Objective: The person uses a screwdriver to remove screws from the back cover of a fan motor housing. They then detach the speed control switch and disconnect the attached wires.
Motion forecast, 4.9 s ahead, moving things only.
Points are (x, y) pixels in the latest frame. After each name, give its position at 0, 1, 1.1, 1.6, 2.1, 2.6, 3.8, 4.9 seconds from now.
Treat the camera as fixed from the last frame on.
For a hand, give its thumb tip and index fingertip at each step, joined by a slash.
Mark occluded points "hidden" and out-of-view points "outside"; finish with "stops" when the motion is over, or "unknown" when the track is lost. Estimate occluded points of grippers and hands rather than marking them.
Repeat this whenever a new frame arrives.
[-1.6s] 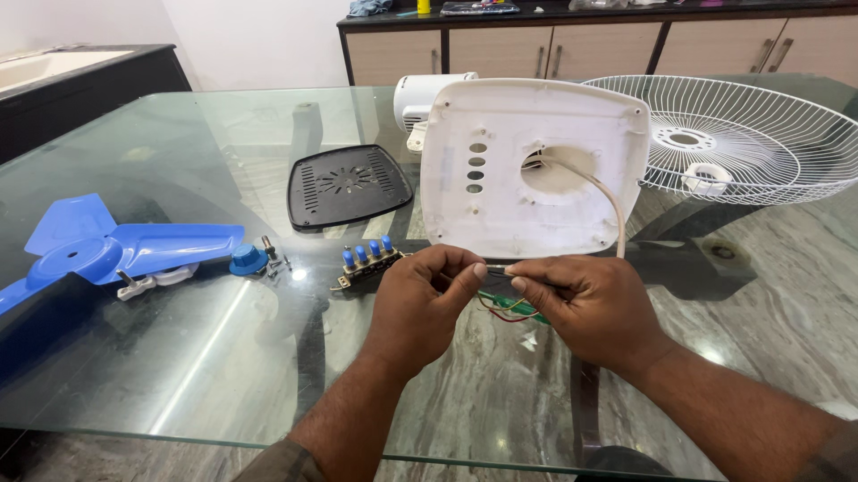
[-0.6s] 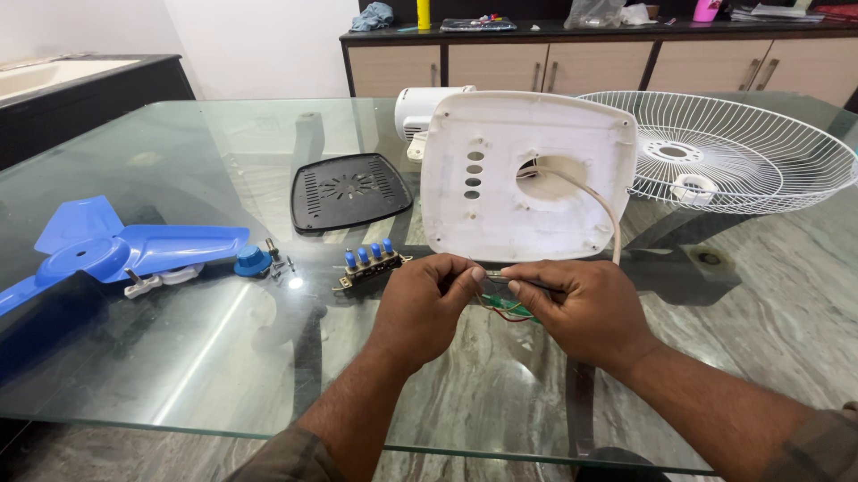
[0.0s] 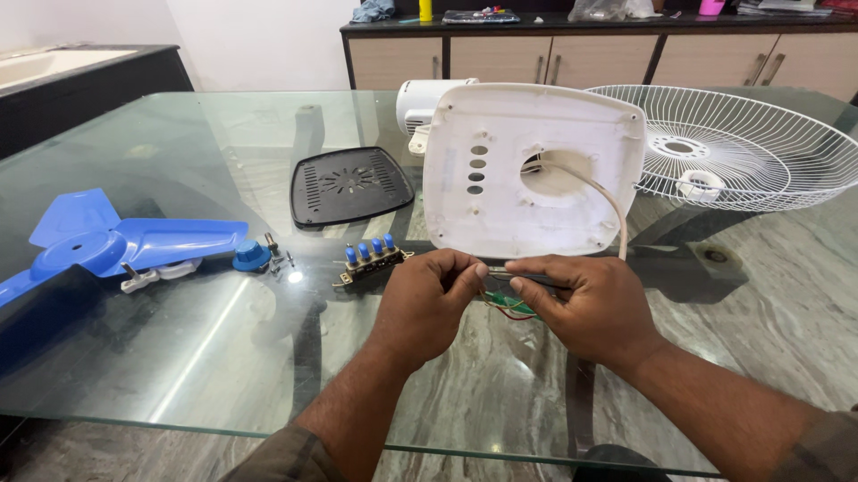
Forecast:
left hand: (482, 270)/(479, 278) (467, 256)/(466, 256) (466, 256)/(465, 255) (461, 263)/(467, 251) (487, 268)/(480, 251) (474, 263)/(469, 265) (479, 264)/(475, 268) (484, 272)/(474, 270)
right hand: (515, 289)/(514, 270) (558, 272)/(547, 238) (552, 278)/(545, 255) (516, 288)/(516, 278) (517, 284)/(513, 274) (510, 290)/(510, 279) (514, 299)/(510, 286) (517, 293)/(518, 286)

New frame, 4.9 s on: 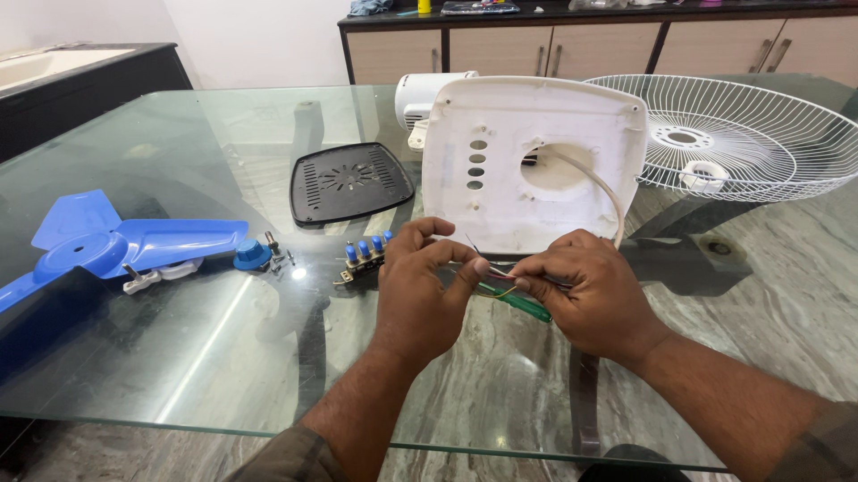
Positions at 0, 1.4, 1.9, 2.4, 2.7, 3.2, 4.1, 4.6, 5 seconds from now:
left hand: (482, 266)/(471, 264) (467, 253)/(464, 246) (489, 263)/(478, 261) (480, 262)/(476, 263) (472, 256)/(467, 258) (447, 231)/(447, 262) (481, 272)/(476, 271) (476, 262)/(472, 266) (472, 258)/(469, 267)
right hand: (515, 287)/(515, 280) (515, 288)/(516, 280) (515, 288)/(515, 281) (512, 290)/(513, 284) (511, 288)/(513, 282) (517, 281)/(518, 274) (514, 289)/(513, 271) (516, 280)/(515, 251) (509, 285)/(513, 279)

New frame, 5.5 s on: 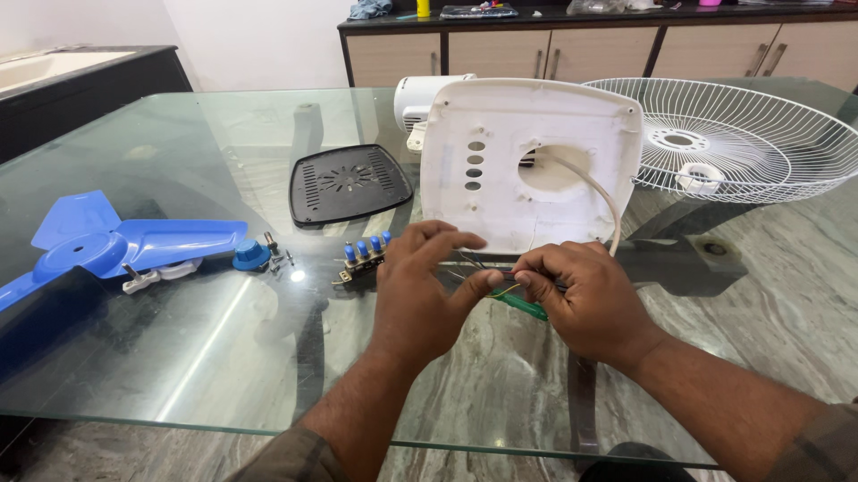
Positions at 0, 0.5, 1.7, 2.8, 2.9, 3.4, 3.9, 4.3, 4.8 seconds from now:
left hand: (494, 275)/(474, 258) (478, 271)/(472, 273) (474, 267)/(463, 272) (484, 276)/(481, 275) (483, 274)/(479, 276) (467, 259)/(462, 283) (495, 281)/(482, 275) (478, 271)/(472, 276) (467, 256)/(462, 263)
right hand: (514, 279)/(518, 279) (518, 276)/(522, 276) (513, 299)/(523, 274) (518, 287)/(515, 285) (517, 287)/(516, 286) (519, 289)/(517, 289) (518, 287)/(519, 288) (517, 289)/(516, 289) (520, 279)/(518, 275)

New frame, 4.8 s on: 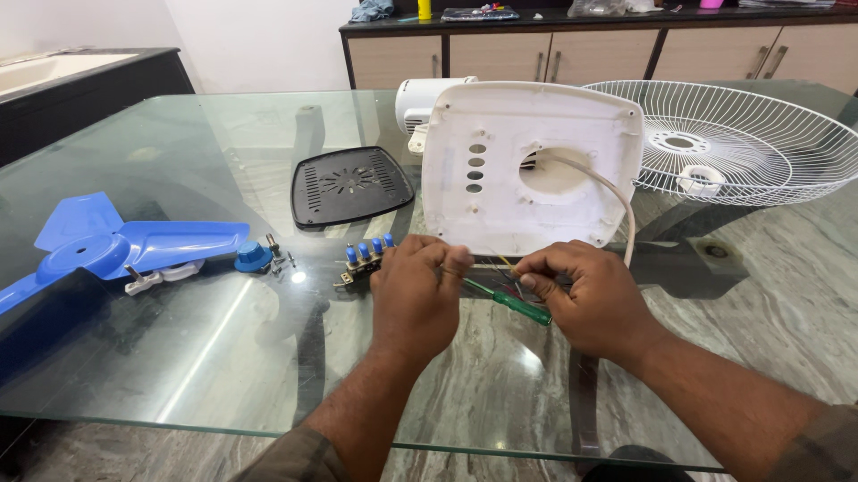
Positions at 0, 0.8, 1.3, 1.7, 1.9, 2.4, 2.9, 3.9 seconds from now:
white cable with coloured wires: (513, 274) (520, 279) (517, 290) (520, 291) (521, 287) (511, 286) stops
left hand: (467, 257)/(463, 264) (505, 311)/(502, 300) (511, 316)/(497, 306) (489, 308)/(490, 291) (480, 278)/(468, 245) (495, 279)/(485, 271) (493, 280)/(486, 275) (485, 263)/(471, 256)

